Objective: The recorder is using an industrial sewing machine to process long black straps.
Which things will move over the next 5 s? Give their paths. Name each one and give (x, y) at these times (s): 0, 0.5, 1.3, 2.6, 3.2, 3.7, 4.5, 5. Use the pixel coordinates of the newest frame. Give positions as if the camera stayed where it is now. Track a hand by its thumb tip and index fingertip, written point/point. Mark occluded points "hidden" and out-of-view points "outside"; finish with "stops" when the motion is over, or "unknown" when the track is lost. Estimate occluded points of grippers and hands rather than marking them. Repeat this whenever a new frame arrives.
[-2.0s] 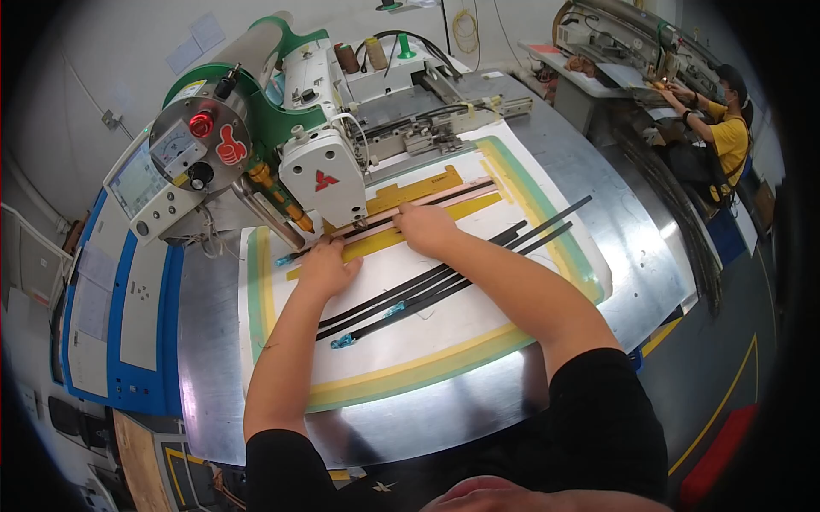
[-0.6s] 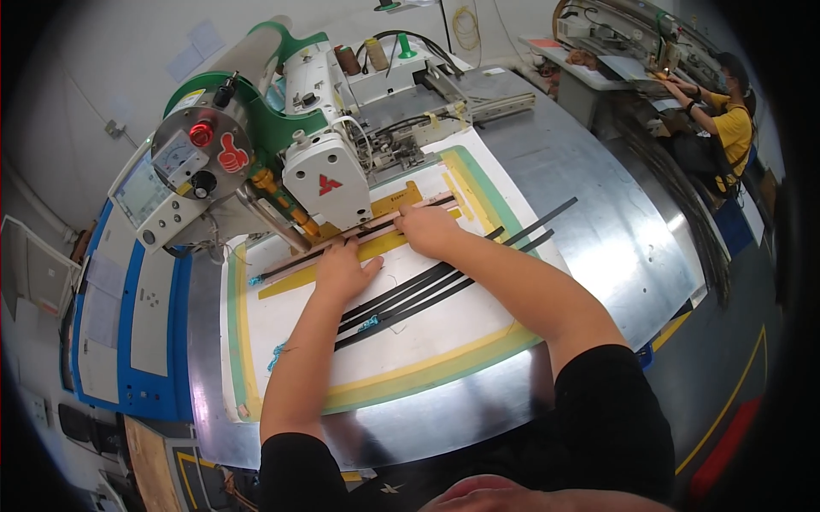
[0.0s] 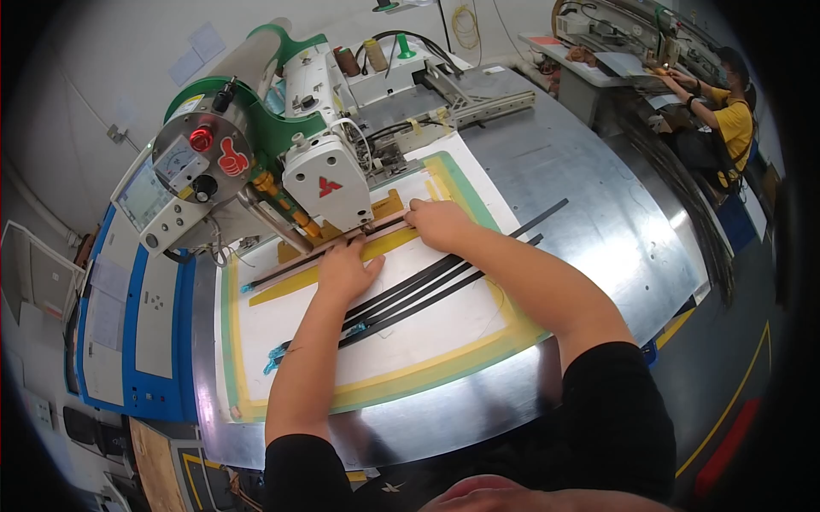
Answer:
black strap with blue-wrapped clasp: (331, 248) (318, 256) (300, 264) (292, 268) (298, 262) (302, 308) (307, 361) (309, 349)
small thread snips: hidden hidden hidden hidden (392, 244) (392, 241) (362, 245) (399, 261)
left hand: (379, 259)/(359, 240) (375, 261)/(356, 241) (373, 262)/(353, 241) (304, 291)/(286, 273) (228, 293)/(221, 292) (221, 365)/(221, 384) (242, 438)/(245, 457) (242, 402)/(243, 421)
right hand: (423, 224)/(414, 222) (424, 224)/(416, 223) (400, 236)/(391, 234) (394, 249)/(379, 244) (394, 251)/(391, 239) (395, 247)/(391, 234) (375, 253)/(365, 249) (399, 277)/(399, 266)

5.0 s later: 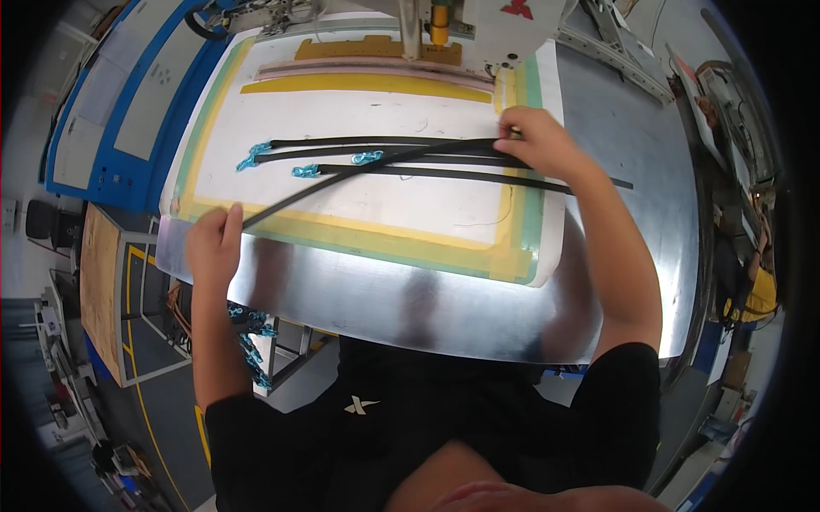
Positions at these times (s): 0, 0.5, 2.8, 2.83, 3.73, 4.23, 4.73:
black strap with blue-wrapped clasp: (363, 168) (729, 237) hidden hidden hidden hidden hidden
black strap with blue-wrapped clasp: (493, 163) (507, 157) (500, 84) (502, 86) (521, 104) (514, 105) (513, 104)
small thread snips: (512, 132) hidden (397, 137) (391, 122) (416, 85) stops
left hand: (236, 205)/(225, 230) (365, 167)/(370, 141) (345, 112)/(358, 92) (350, 114)/(363, 93) (363, 89)/(372, 77) (355, 84)/(374, 75) (352, 88)/(377, 75)

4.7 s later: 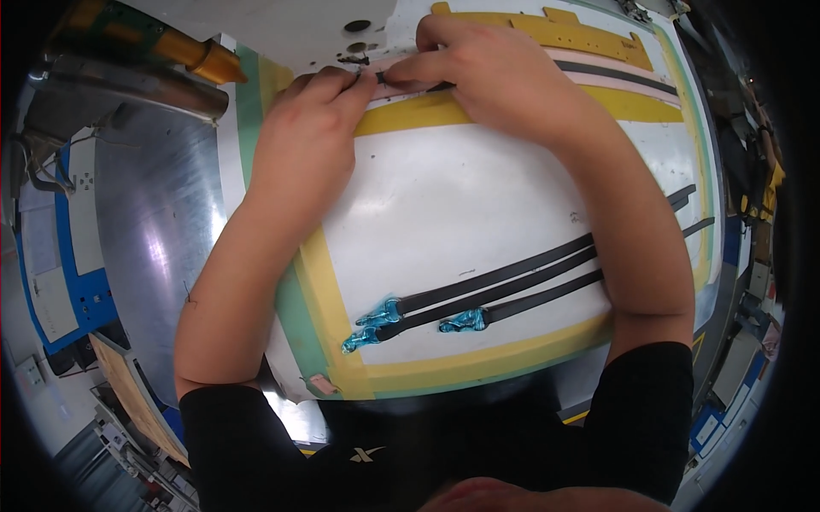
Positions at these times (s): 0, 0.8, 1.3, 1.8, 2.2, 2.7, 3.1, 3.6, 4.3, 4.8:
black strap with blue-wrapped clasp: (548, 65) (541, 64) (549, 67) (531, 65) (536, 63) (533, 63) (542, 65) (539, 60) (540, 62) (533, 63)
small thread snips: (442, 87) hidden hidden hidden hidden hidden (683, 111) (678, 107) stops
left hand: (333, 113)/(369, 76) (350, 116)/(365, 76) (352, 119)/(366, 75) (339, 117)/(366, 73) (334, 116)/(363, 71) (327, 117)/(355, 69) (333, 121)/(360, 72) (324, 119)/(347, 72) (325, 79)/(327, 69) (355, 88)/(342, 72)
right hand: (455, 71)/(403, 74) (397, 68)/(430, 47) (405, 73)/(435, 51) (452, 65)/(476, 34) (595, 67)/(615, 48) (664, 94)/(687, 91) (673, 98)/(671, 90) stops

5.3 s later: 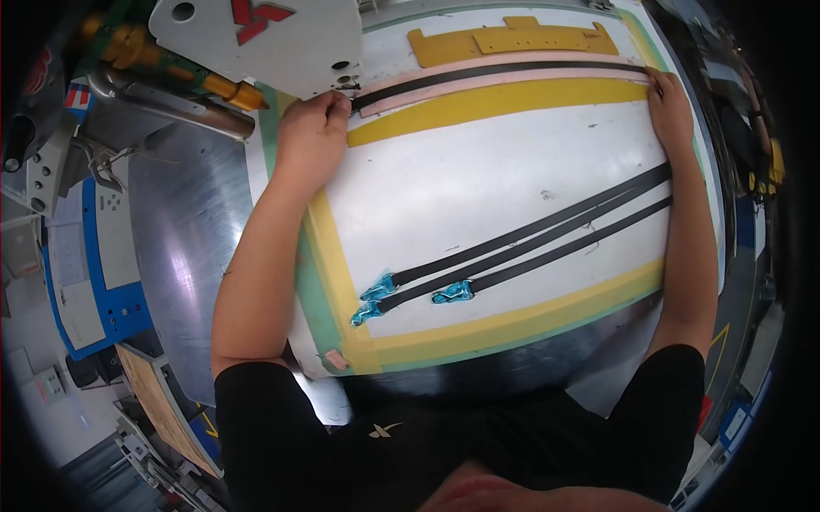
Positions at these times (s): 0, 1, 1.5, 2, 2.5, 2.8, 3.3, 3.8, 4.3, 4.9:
small thread snips: (657, 90) (645, 84) (644, 93) (520, 102) (421, 123) (430, 117) (415, 121) stops
left hand: (346, 102)/(343, 103) (323, 104)/(324, 99) (375, 125)/(370, 93) (381, 126)/(377, 94) (380, 125)/(376, 90) (366, 129)/(364, 93) (385, 145)/(363, 114) (394, 147)/(369, 103) (391, 150)/(351, 101) (392, 148)/(353, 101)
right hand: (652, 83)/(648, 68) (645, 86)/(639, 66) (650, 93)/(637, 70) (530, 104)/(504, 71) (424, 116)/(401, 102) (431, 108)/(399, 92) (426, 118)/(395, 99) (422, 105)/(404, 102) stops

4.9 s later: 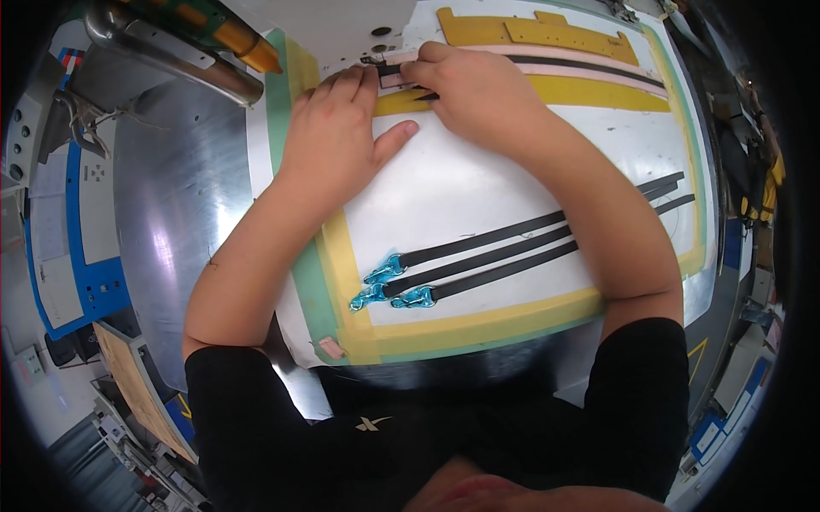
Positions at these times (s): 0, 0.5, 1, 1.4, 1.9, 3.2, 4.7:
black strap with blue-wrapped clasp: (536, 60) (532, 60) (535, 61) (534, 62) (541, 61) (517, 52) (506, 45)
small thread snips: (429, 97) (425, 98) (434, 98) (436, 94) (469, 84) (527, 73) (558, 71)
left hand: (405, 127)/(368, 73) (405, 125)/(367, 71) (410, 124)/(373, 72) (420, 111)/(383, 86) (411, 101)/(377, 80) (449, 94)/(410, 58) (522, 89)/(491, 48)
right hand: (441, 87)/(420, 81) (437, 87)/(417, 79) (438, 94)/(419, 77) (440, 94)/(422, 73) (475, 83)/(448, 62) (544, 74)/(516, 54) (573, 74)/(547, 55)

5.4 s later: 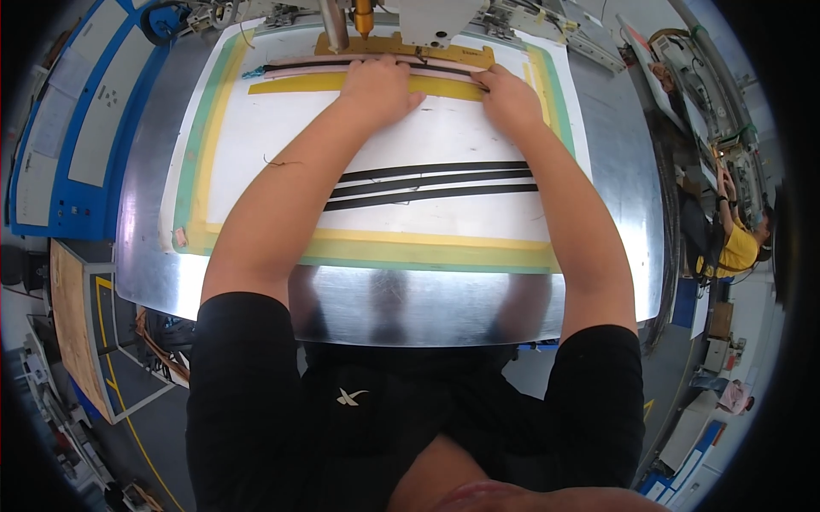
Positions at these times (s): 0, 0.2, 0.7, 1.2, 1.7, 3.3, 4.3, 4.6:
black strap with blue-wrapped clasp: (388, 64) (392, 65) (384, 64) (384, 66) (382, 66) (408, 69) (419, 68) (415, 66)
small thread snips: (483, 88) (484, 89) (477, 90) (506, 96) (504, 99) (526, 109) (533, 83) (527, 126)
left hand: (419, 96)/(401, 73) (429, 97)/(415, 69) (450, 104)/(428, 75) (465, 110)/(443, 75) (475, 111)/(458, 81) (321, 93)/(305, 67) (346, 90)/(328, 63) (341, 90)/(324, 61)
right hand: (492, 90)/(476, 78) (493, 92)/(478, 79) (486, 93)/(472, 80) (516, 99)/(498, 85) (512, 101)/(498, 87) (526, 112)/(520, 92) (531, 90)/(532, 79) (520, 139)/(517, 122)

